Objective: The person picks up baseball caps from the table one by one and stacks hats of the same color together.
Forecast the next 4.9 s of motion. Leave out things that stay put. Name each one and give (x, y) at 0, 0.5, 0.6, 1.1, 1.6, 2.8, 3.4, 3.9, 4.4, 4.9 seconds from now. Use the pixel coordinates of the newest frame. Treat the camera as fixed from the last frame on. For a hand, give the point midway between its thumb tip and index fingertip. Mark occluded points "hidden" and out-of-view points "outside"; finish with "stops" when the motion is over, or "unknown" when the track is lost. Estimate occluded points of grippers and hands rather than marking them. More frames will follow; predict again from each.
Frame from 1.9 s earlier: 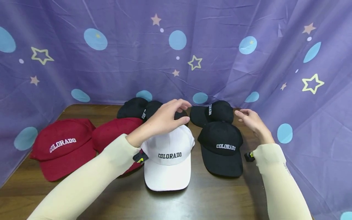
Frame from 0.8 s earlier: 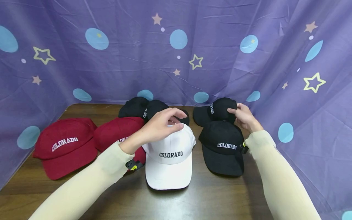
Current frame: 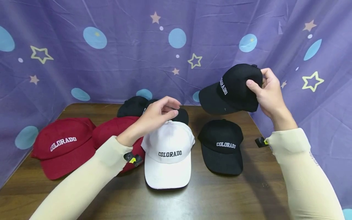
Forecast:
black Colorado cap: (232, 89) (229, 121) (229, 130) (223, 158) (218, 155) (230, 149) (224, 149) stops
left hand: (175, 109) (184, 107) (187, 108) (200, 125) (200, 126) (215, 127) (210, 126) (208, 126) (209, 127) (207, 123)
right hand: (245, 80) (243, 106) (241, 113) (235, 133) (237, 127) (240, 125) (234, 126) stops

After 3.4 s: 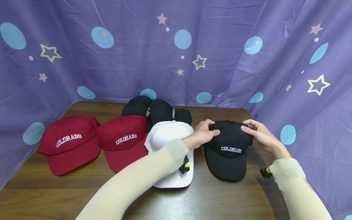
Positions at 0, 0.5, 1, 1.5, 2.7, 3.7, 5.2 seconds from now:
black Colorado cap: (167, 112) (167, 112) (167, 112) (167, 112) (167, 112) (169, 111) (201, 116)
left hand: (213, 127) (212, 127) (213, 128) (211, 124) (149, 106) (157, 109) (190, 109)
right hand: (237, 127) (236, 128) (235, 128) (235, 127) (222, 125) (215, 132) (229, 113)

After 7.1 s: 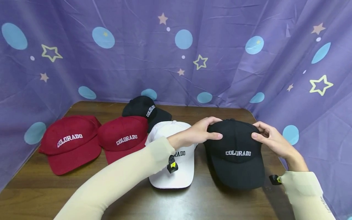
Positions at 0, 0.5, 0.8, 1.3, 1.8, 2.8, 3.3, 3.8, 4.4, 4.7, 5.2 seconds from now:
black Colorado cap: (235, 153) (234, 151) (232, 150) (229, 149) (230, 149) (228, 148) (227, 146) (225, 148) stops
left hand: (219, 129) (218, 128) (216, 128) (216, 127) (216, 126) (214, 126) (214, 125) (207, 117) (156, 95) (136, 97) (124, 105)
right hand: (247, 134) (244, 134) (242, 134) (242, 134) (242, 132) (240, 132) (240, 131) (242, 128) (227, 121) (215, 123) (201, 129)

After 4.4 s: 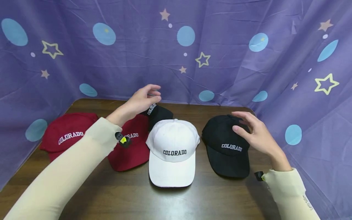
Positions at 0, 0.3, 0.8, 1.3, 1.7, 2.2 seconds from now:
black Colorado cap: (154, 112) (154, 112) (154, 112) (149, 108) (143, 101) (143, 86)
left hand: (157, 93) (137, 95) (125, 103) (131, 108) (133, 94) (131, 75)
right hand: (229, 120) (217, 122) (203, 128) (202, 132) (204, 133) (205, 131)

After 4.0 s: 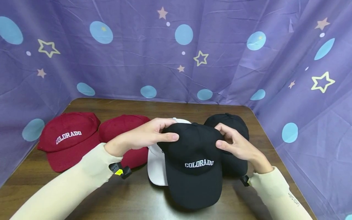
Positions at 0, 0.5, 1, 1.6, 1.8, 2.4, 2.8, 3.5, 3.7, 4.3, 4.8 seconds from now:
black Colorado cap: (194, 163) (216, 160) (234, 152) (234, 150) (232, 150) (230, 148) stops
left hand: (177, 137) (197, 134) (218, 125) (221, 127) (220, 127) (216, 125) stops
right hand: (209, 141) (229, 135) (249, 130) (249, 133) (247, 133) (245, 131) (243, 131) (242, 131) (242, 131) stops

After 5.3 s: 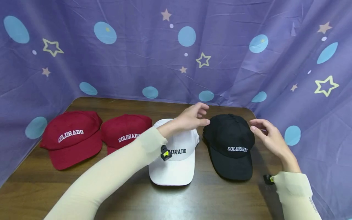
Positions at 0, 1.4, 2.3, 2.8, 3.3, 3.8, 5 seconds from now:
red Colorado cap: (125, 133) (125, 133) (125, 144) (116, 145) (115, 152) (112, 154) (112, 151)
left hand: (205, 115) (110, 119) (100, 124) (94, 122) (91, 126) (91, 127) (98, 123)
right hand: (247, 125) (185, 133) (164, 136) (140, 129) (129, 125) (124, 131) (127, 127)

